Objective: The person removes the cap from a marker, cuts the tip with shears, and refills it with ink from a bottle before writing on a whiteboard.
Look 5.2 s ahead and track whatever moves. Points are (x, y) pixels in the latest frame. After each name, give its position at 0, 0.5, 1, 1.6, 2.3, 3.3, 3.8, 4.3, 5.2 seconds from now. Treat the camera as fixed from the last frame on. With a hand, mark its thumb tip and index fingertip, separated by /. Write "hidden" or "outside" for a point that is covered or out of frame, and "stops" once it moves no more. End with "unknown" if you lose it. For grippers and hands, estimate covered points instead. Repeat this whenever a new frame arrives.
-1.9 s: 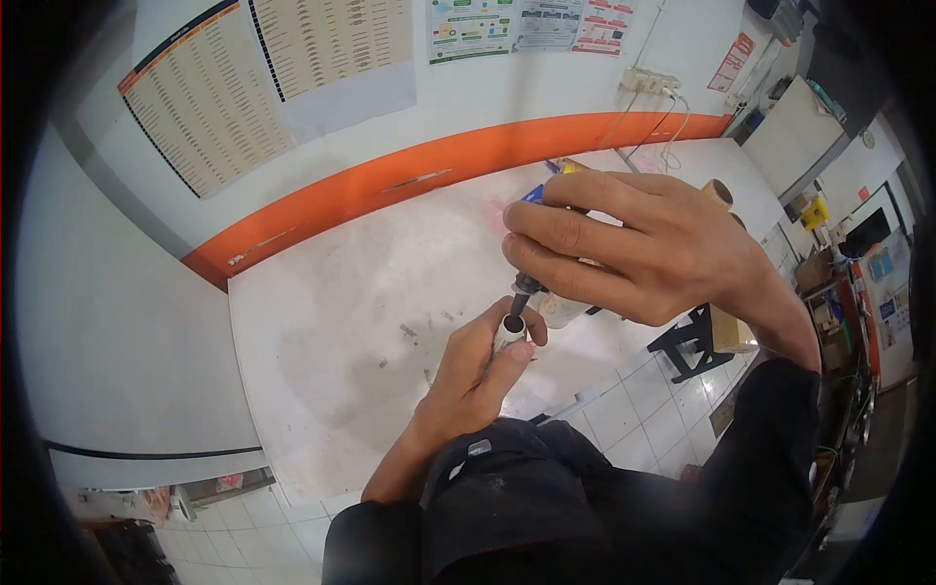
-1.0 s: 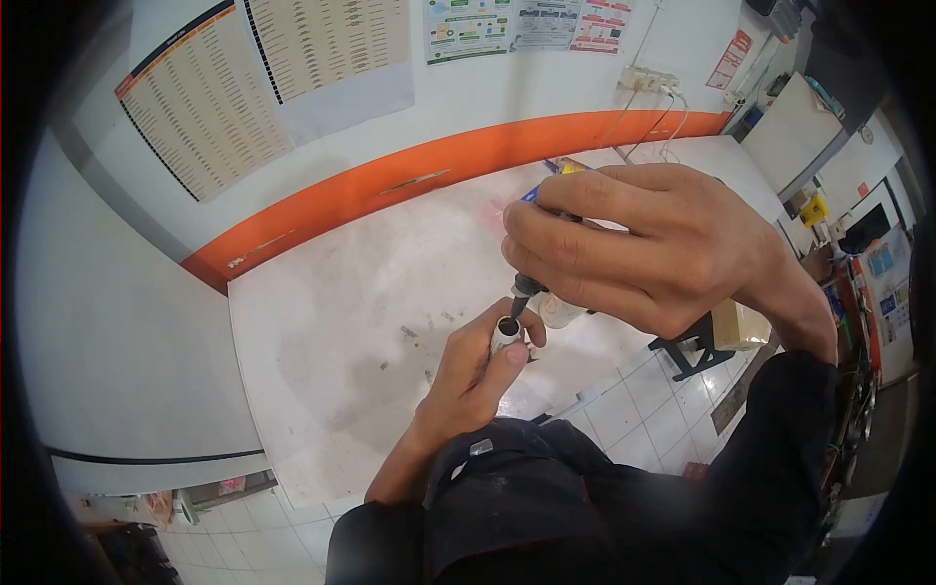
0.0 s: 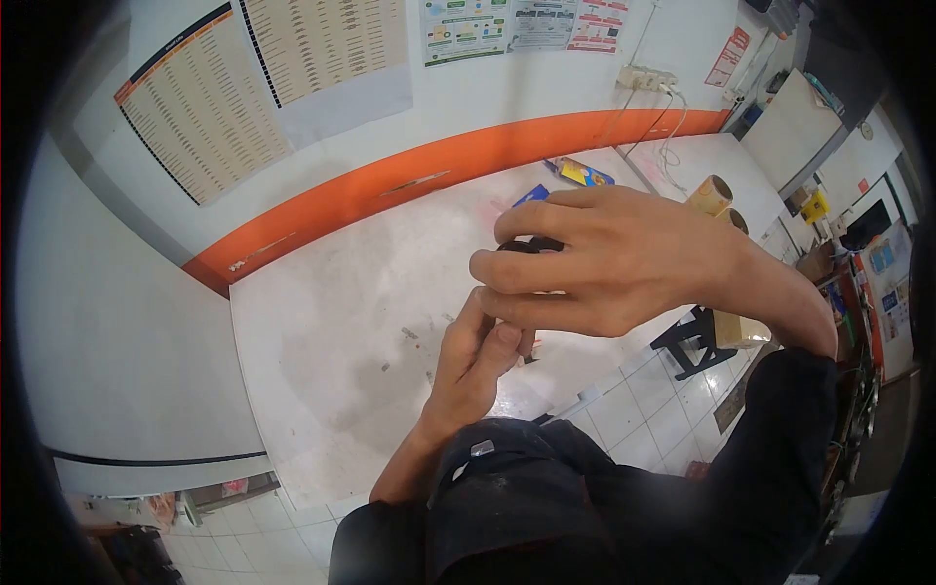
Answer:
black ink refill bottle: (526, 249) (507, 270) (537, 267) (590, 277) (561, 281) (561, 266) (557, 263) (534, 289) (534, 289)
white marker: (497, 333) (494, 331) (514, 338) (524, 349) (525, 338) (518, 329) (516, 331) stops
black marker cap: hidden (491, 375) (516, 382) (515, 379) hidden hidden hidden hidden hidden
left hand: (507, 321)/(525, 305) (463, 313)/(516, 294) (499, 321)/(531, 312) (515, 315)/(543, 303) (518, 322)/(543, 311) (509, 333)/(535, 323) stops
right hand: (547, 303)/(521, 286) (514, 308)/(466, 257) (565, 273)/(499, 263) (544, 280)/(527, 283) (520, 277)/(514, 318) (536, 257)/(516, 306) (528, 256)/(507, 304) (554, 251)/(505, 297) (548, 236)/(510, 283)

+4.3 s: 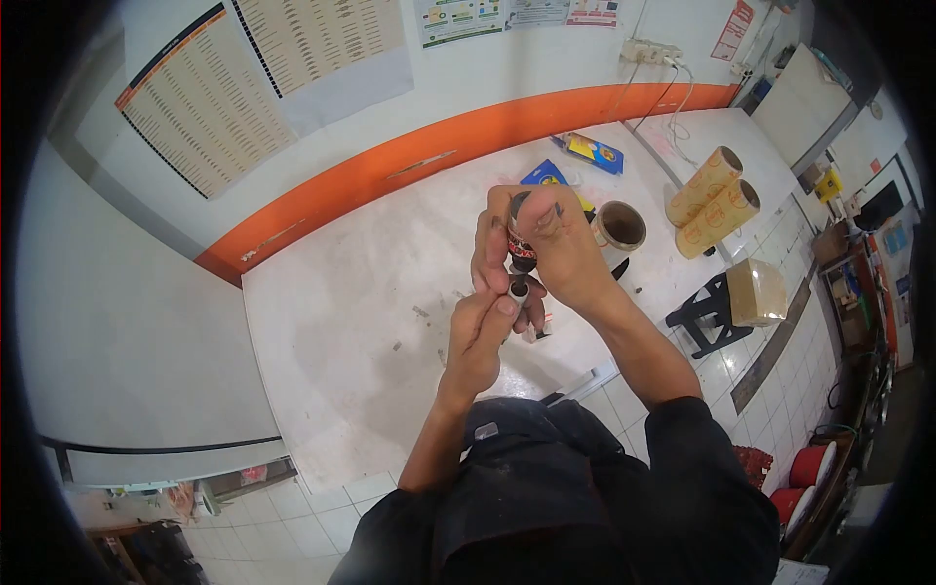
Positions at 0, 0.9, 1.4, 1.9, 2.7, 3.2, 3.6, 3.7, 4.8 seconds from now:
black ink refill bottle: (522, 243) (521, 243) (526, 246) (526, 248) (541, 254) (537, 259) (526, 254) (523, 255) (533, 269)
right hand: (535, 198)/(496, 256) (528, 184)/(499, 241) (521, 182)/(509, 236) (517, 186)/(506, 237) (539, 191)/(525, 240) (539, 193)/(536, 243) (520, 194)/(508, 236) (516, 194)/(506, 237) (526, 212)/(525, 253)

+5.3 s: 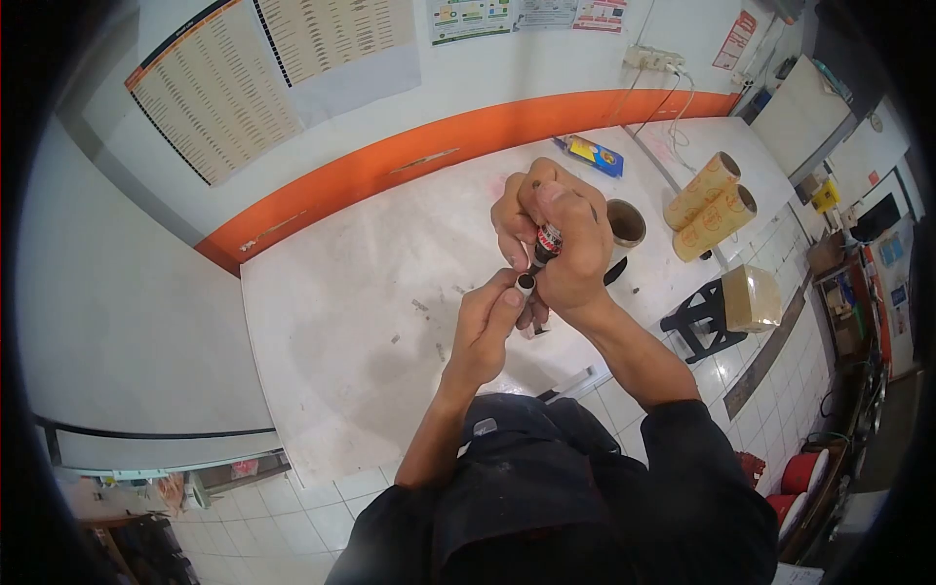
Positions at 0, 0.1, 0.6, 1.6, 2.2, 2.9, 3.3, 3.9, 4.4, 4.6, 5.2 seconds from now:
black ink refill bottle: (548, 238) (547, 237) (541, 236) (531, 247) (540, 243) (533, 247) (529, 247) (513, 243) (493, 246) (501, 226) (570, 248)
white marker: (524, 288) (524, 288) (521, 287) (515, 289) (523, 288) (519, 288) (517, 289) (506, 285) (488, 289) (484, 289) (482, 282)
left hand: (516, 289)/(541, 278) (516, 288)/(540, 278) (513, 287)/(538, 280) (507, 289)/(531, 278) (517, 286)/(539, 279) (512, 286)/(532, 281) (509, 289)/(533, 285) (496, 284)/(521, 282) (479, 289)/(505, 294) (474, 286)/(502, 290) (471, 262)/(495, 269)
right hand: (545, 187)/(540, 224) (543, 185)/(538, 222) (537, 183)/(532, 221) (524, 192)/(521, 232) (529, 195)/(534, 232) (525, 205)/(534, 236) (522, 201)/(531, 234) (504, 194)/(507, 231) (486, 192)/(493, 225) (504, 166)/(498, 207) (591, 236)/(575, 245)

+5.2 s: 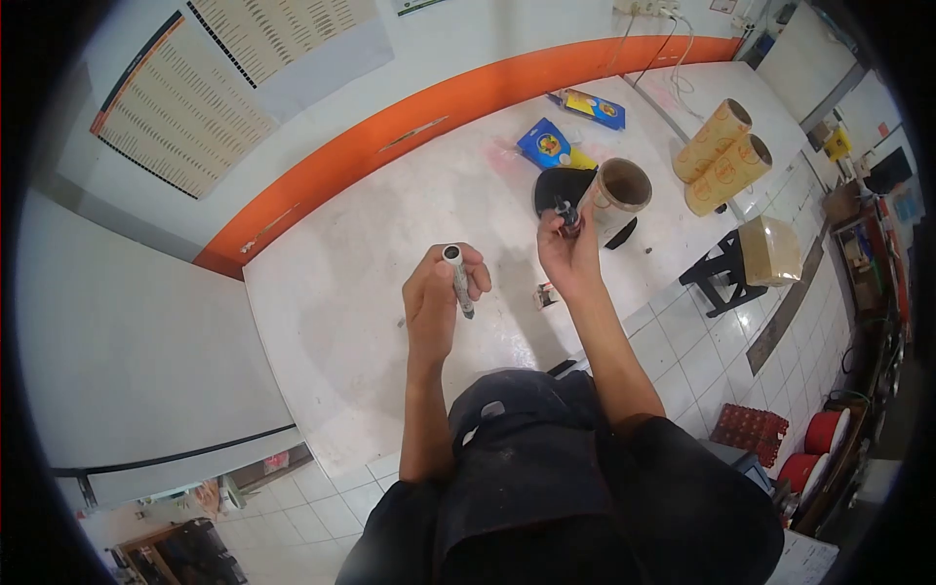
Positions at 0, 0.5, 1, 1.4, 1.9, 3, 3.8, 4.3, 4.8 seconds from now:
black ink refill bottle: (567, 218) (544, 218) (550, 258) (608, 269) (666, 258) hidden (593, 227) (487, 214) (425, 293)
white marker: (459, 278) (486, 283) (521, 303) (595, 311) (650, 285) hidden (552, 289) (505, 304) (437, 375)
small marker end plug: (648, 250) (648, 250) (648, 250) (655, 251) (705, 208) hidden (503, 256) (439, 309) (363, 373)
black marker cap: (468, 312) hidden hidden hidden hidden hidden hidden (550, 309) (597, 278)
left hand: (443, 258)/(474, 259) (528, 274)/(509, 259) (567, 275)/(546, 247) (625, 281)/(601, 261) (676, 269)/(659, 249) (629, 265)/(614, 245) (604, 252)/(588, 233) (498, 232)/(490, 227) (455, 296)/(441, 279)
right hand: (590, 202)/(573, 215) (566, 214)/(546, 218) (601, 275)/(585, 263) (655, 257)/(659, 240) (709, 219)/(708, 205) (531, 288)/(539, 283) (576, 325)/(566, 350) (558, 324)/(562, 315) (598, 298)/(603, 281)

